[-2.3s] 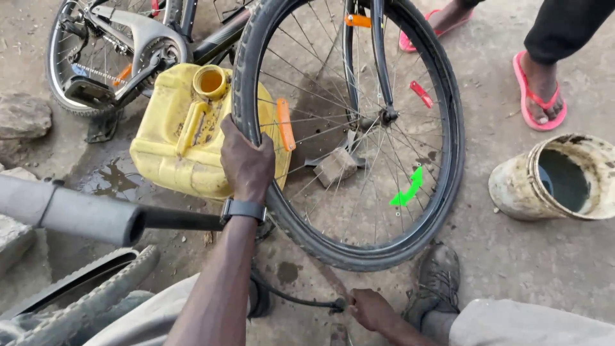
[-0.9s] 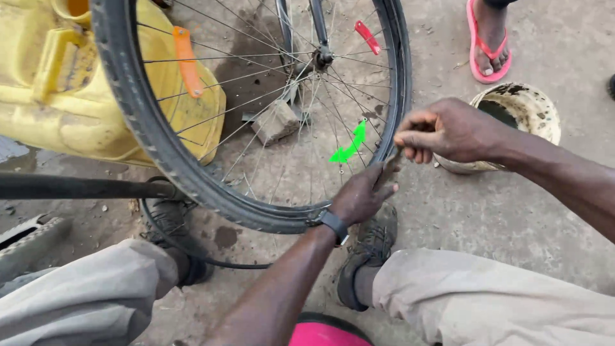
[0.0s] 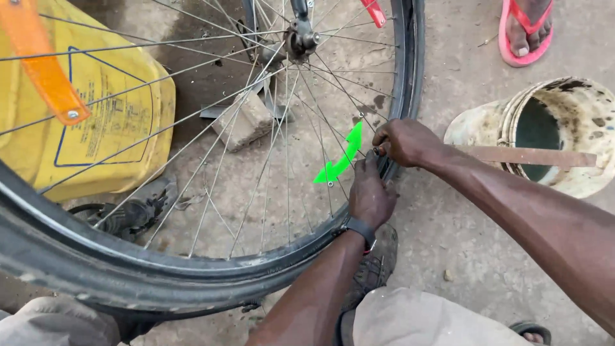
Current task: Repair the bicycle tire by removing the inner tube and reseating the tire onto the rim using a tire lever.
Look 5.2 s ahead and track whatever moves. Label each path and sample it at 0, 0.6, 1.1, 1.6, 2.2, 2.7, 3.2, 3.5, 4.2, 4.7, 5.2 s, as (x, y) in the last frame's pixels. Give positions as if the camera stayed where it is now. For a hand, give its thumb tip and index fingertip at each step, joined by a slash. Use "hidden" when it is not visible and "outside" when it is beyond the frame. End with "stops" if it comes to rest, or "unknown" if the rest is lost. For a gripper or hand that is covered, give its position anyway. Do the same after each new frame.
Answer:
bicycle front wheel with black tire: (221, 67) (217, 63) (207, 61) (199, 67) (201, 70) (209, 60) (211, 51) (212, 50) (213, 46) (208, 44) (207, 43)
long rusty metal tire lever: (500, 155) (502, 112) (466, 85) (460, 77) (456, 72) (451, 66) (445, 68) (447, 68) (444, 69) (447, 65) (451, 65)
left hand: (389, 183)/(374, 154) (385, 173)/(372, 155) (384, 175)/(374, 157) (383, 176)/(374, 157) (381, 176)/(375, 156) (384, 177)/(379, 162) (385, 175)/(381, 164) (383, 175)/(376, 161) (383, 174)/(385, 168) (389, 174)/(386, 172) (380, 174)/(383, 166)

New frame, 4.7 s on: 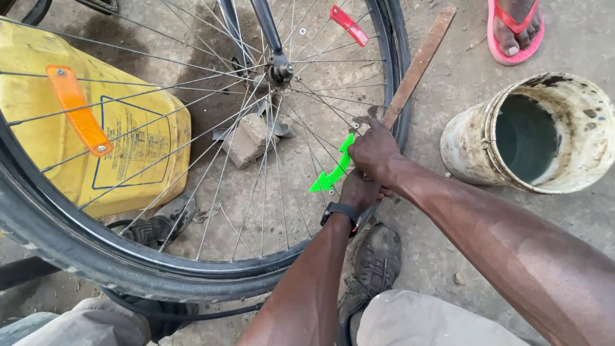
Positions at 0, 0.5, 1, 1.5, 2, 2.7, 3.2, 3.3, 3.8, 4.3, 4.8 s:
bicycle front wheel with black tire: (207, 82) (207, 81) (210, 82) (200, 81) (190, 89) (176, 96) (178, 99) (190, 103) (164, 107) (176, 97) (151, 95)
long rusty metal tire lever: (413, 77) (419, 77) (424, 76) (462, 110) (438, 258) (440, 236) stops
left hand: (381, 180)/(380, 178) (373, 181)/(378, 172) (376, 181)/(372, 169) (381, 201)/(373, 182) (286, 337)/(254, 334) (185, 292)/(192, 292) (170, 303)/(146, 299) (171, 299)/(151, 297) (154, 309)/(106, 301) (207, 300)/(209, 300) (78, 287)/(80, 270)
right hand: (364, 151)/(362, 159) (366, 150)/(365, 158) (365, 149)/(366, 158) (376, 160)/(376, 166) (375, 252)/(350, 237) (264, 297)/(268, 282) (234, 322)/(233, 293) (234, 318)/(237, 289) (184, 322)/(174, 304) (294, 285)/(281, 266) (213, 318)/(213, 297)

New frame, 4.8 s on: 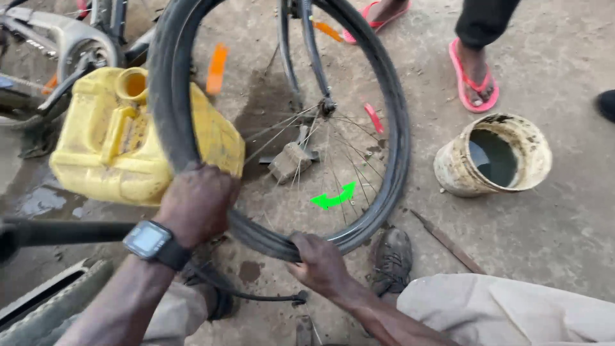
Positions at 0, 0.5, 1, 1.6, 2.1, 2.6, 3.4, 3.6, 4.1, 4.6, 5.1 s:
bicycle front wheel with black tire: (283, 111) (289, 118) (300, 120) (270, 127) (235, 126) (225, 127) (229, 127) (252, 121) (277, 119) (306, 122) (331, 120)
yellow plastic jerrycan: (139, 137) (139, 137) (139, 137) (139, 137) (151, 143) (133, 150) (79, 177) stops
left hand: (230, 214)/(230, 205) (241, 217)/(234, 228) (228, 277)/(220, 286) (123, 154)/(114, 148) (130, 129)/(119, 132) (101, 141)/(100, 148) (149, 169)/(147, 144) (200, 201)/(201, 163) (272, 212)/(256, 189) (251, 199)/(228, 195) (255, 202)/(238, 196)
right hand: (288, 264)/(291, 245) (309, 232)/(306, 234) (352, 230)/(351, 238) (246, 205)/(257, 191) (165, 202)/(178, 146) (164, 197)/(175, 146) (163, 199)/(183, 149) (244, 164)/(251, 141) (348, 176)/(356, 171) (344, 192)/(343, 203) (342, 188)/(343, 192)

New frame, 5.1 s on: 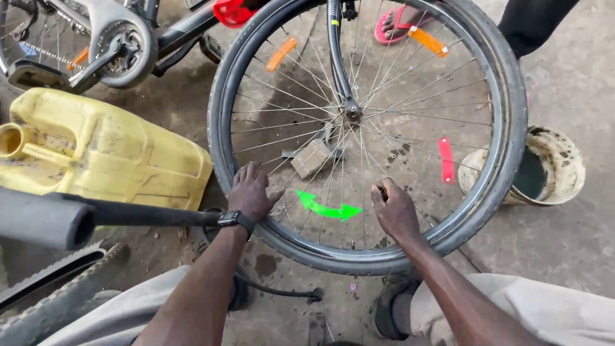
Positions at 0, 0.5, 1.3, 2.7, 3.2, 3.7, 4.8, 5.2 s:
left hand: (281, 197)/(265, 190) (297, 272)/(293, 243) (284, 255)/(297, 250) (301, 254)/(309, 247) (304, 271)/(313, 246) (299, 260)/(306, 253) (311, 255)/(314, 246) (262, 234)/(273, 223)
right hand: (374, 189)/(374, 194) (305, 284)/(307, 246) (322, 270)/(318, 254) (347, 287)/(347, 257) (364, 279)/(365, 260) (349, 281)/(349, 264) (321, 276)/(322, 251) (304, 244)/(304, 232)

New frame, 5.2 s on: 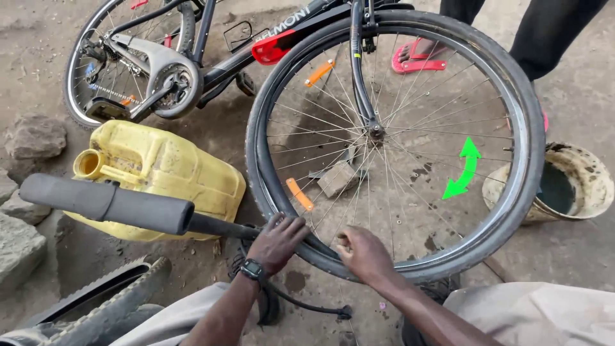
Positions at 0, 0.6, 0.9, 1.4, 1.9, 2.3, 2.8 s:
left hand: (297, 243)/(308, 232) (295, 243)/(294, 234) (282, 227)/(289, 223) (419, 289)/(428, 263) (381, 260)/(366, 274) (361, 260)/(360, 279) (322, 258)/(323, 264)
right hand: (337, 251)/(336, 240) (307, 240)/(301, 226) (353, 253)/(350, 237) (529, 173)/(539, 192) (503, 232)/(490, 232) (476, 244)/(469, 255) (479, 241)/(468, 250)

